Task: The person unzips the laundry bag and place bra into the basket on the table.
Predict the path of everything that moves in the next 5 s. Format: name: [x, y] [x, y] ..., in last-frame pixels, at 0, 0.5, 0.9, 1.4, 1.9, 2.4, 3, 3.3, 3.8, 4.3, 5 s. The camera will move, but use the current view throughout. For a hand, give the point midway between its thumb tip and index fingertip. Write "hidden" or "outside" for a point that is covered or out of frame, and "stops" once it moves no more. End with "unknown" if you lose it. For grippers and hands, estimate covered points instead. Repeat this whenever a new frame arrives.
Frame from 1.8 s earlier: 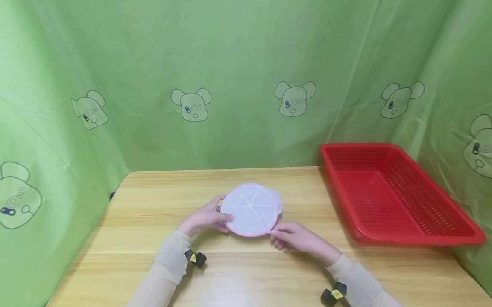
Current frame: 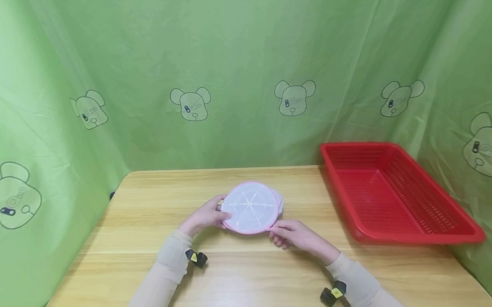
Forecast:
right hand: [283, 232] [284, 230] [285, 231] [286, 229] [288, 225] [288, 224] [290, 223] [290, 224] [288, 225] [286, 230] [282, 234]

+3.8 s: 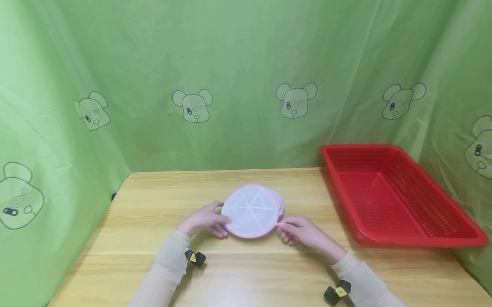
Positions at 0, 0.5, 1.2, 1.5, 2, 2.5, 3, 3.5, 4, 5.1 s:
right hand: [289, 227] [287, 232] [283, 236] [283, 236] [284, 235] [286, 234] [286, 234] [287, 232] [288, 230] [290, 227]

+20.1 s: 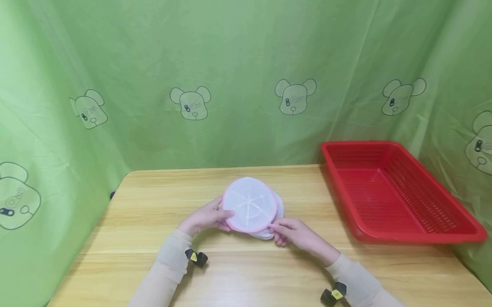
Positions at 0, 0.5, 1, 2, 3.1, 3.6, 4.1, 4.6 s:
right hand: [283, 229] [283, 230] [284, 228] [286, 226] [287, 224] [290, 221] [290, 222] [288, 226]

